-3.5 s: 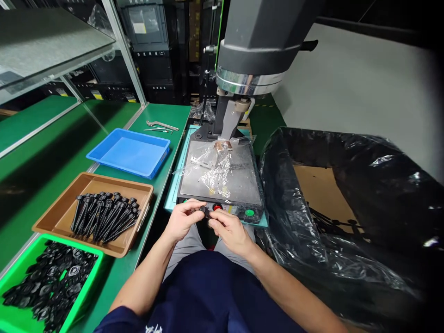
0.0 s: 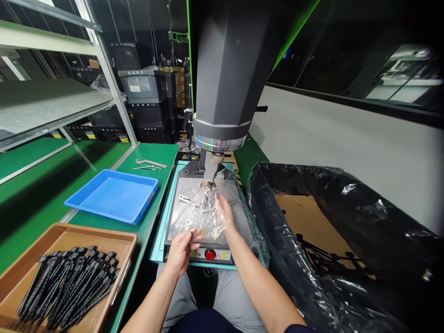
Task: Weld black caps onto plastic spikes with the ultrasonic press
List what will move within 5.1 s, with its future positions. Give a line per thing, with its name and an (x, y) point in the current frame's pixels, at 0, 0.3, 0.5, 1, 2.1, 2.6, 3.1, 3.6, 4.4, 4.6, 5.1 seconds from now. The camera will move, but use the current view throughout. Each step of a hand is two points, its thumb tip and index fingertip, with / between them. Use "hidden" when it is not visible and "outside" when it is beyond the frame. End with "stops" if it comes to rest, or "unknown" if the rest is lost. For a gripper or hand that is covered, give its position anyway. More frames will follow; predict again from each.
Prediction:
clear plastic film: (205, 211) (206, 218) (207, 215) (203, 216) (205, 212) (205, 212) (205, 212) (206, 215) (213, 219) (207, 220) (205, 213)
left hand: (191, 231)/(196, 231) (184, 240)/(190, 232) (164, 221)/(178, 217) (152, 229)/(155, 220) (162, 241)/(164, 236) (183, 248)/(182, 254) (182, 255)/(181, 261) (176, 236)/(174, 234) (188, 242)/(198, 235) (185, 236)/(187, 233) (185, 233)/(184, 234)
right hand: (216, 200)/(217, 193) (216, 241)/(218, 223) (221, 270)/(222, 234) (242, 242)/(236, 229) (226, 263)/(221, 248) (242, 256)/(238, 259) (229, 265)/(229, 273) (214, 261)/(213, 256) (240, 266)/(235, 257) (227, 271)/(228, 259) (211, 195)/(211, 186)

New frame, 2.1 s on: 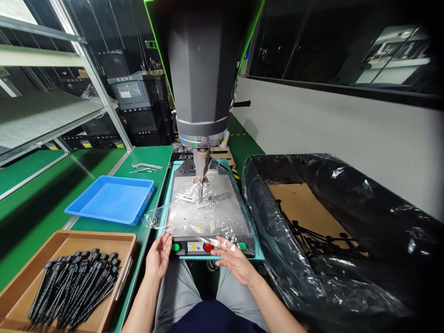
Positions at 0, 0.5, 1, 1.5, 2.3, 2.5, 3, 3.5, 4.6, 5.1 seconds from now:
black plastic spike: (201, 191) (201, 191) (201, 191) (201, 191) (201, 191) (201, 191) (201, 190) (205, 190) (179, 257) (172, 263)
black round cap: (203, 180) (203, 180) (203, 180) (203, 180) (203, 180) (203, 180) (202, 183) (204, 185) (179, 244) (172, 254)
left hand: (162, 237)/(163, 233) (182, 243)/(182, 248) (181, 249)/(181, 255) (175, 232)/(172, 230) (184, 234)/(194, 228) (182, 230)/(184, 227) (181, 227)/(180, 228) (175, 218)/(175, 221) (186, 265)/(185, 264) (182, 264)/(182, 267)
right hand: (222, 252)/(218, 239) (238, 244)/(236, 248) (227, 254)/(228, 262) (211, 252)/(212, 248) (232, 251)/(227, 244) (222, 258)/(222, 247) (204, 190)/(204, 181) (202, 188)/(207, 185) (180, 254)/(177, 254) (172, 261)/(177, 261)

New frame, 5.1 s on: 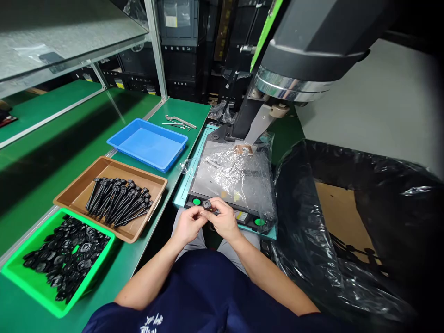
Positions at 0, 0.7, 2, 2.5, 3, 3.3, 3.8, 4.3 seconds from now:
black plastic spike: (207, 211) (118, 212) hidden hidden hidden hidden hidden hidden
black round cap: (207, 204) (123, 206) hidden hidden hidden hidden hidden hidden
black round cap: hidden hidden hidden hidden (168, 204) (210, 210) (210, 207) (217, 210)
left hand: (210, 215)/(208, 217) (127, 208)/(128, 205) unknown

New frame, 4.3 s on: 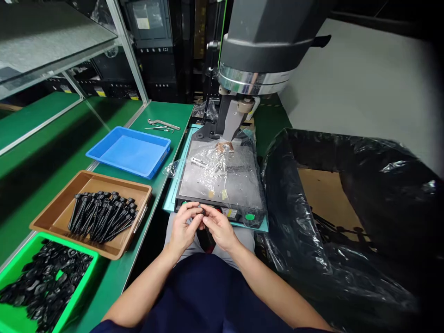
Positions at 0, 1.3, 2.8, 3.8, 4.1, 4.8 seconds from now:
clear plastic film: (214, 166) (224, 169) (221, 171) (219, 177) stops
black plastic spike: (205, 219) (231, 153) (228, 150) (223, 157) stops
black round cap: (203, 213) (229, 146) (228, 146) stops
left hand: (200, 216)/(203, 211) (211, 189)/(205, 191) (208, 191)/(202, 194) (189, 191)/(186, 195) stops
right hand: (203, 217)/(200, 206) (227, 150)/(227, 145) (222, 143)/(225, 141) (230, 171)/(231, 159) unknown

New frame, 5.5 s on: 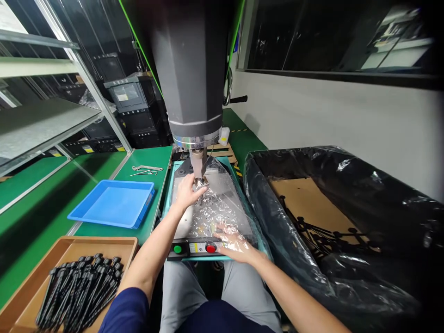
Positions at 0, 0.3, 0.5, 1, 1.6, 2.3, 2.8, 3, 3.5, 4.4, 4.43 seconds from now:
clear plastic film: (215, 210) (212, 208) (211, 209) (208, 207) (208, 211) (208, 211) (208, 211) (209, 212) (206, 214) (204, 207) (204, 207)
right hand: (220, 249)/(214, 237) (221, 246)/(215, 235) (227, 252)/(220, 240) (241, 280)/(233, 264) (242, 255)/(240, 254) (232, 257)/(231, 260) (214, 259)/(215, 251) (215, 248)/(215, 238) (228, 252)/(222, 250) (200, 185)/(201, 177) (199, 184)/(200, 177)

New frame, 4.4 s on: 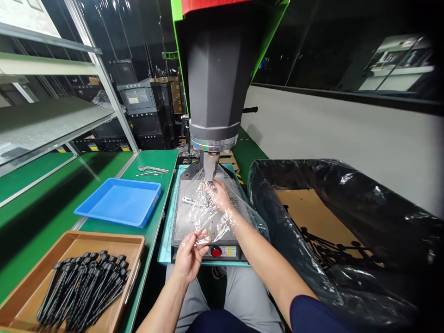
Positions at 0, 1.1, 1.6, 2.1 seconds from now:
black plastic spike: (213, 191) (196, 262) (189, 262) (182, 262)
black round cap: (211, 184) (201, 253) (192, 252) (186, 250)
left hand: (196, 234)/(200, 231) (194, 258)/(197, 259) (194, 269)/(196, 266) (191, 275)/(193, 273)
right hand: (208, 187)/(209, 180) (196, 264)/(198, 251) (190, 263)/(188, 251) (181, 264)/(184, 251)

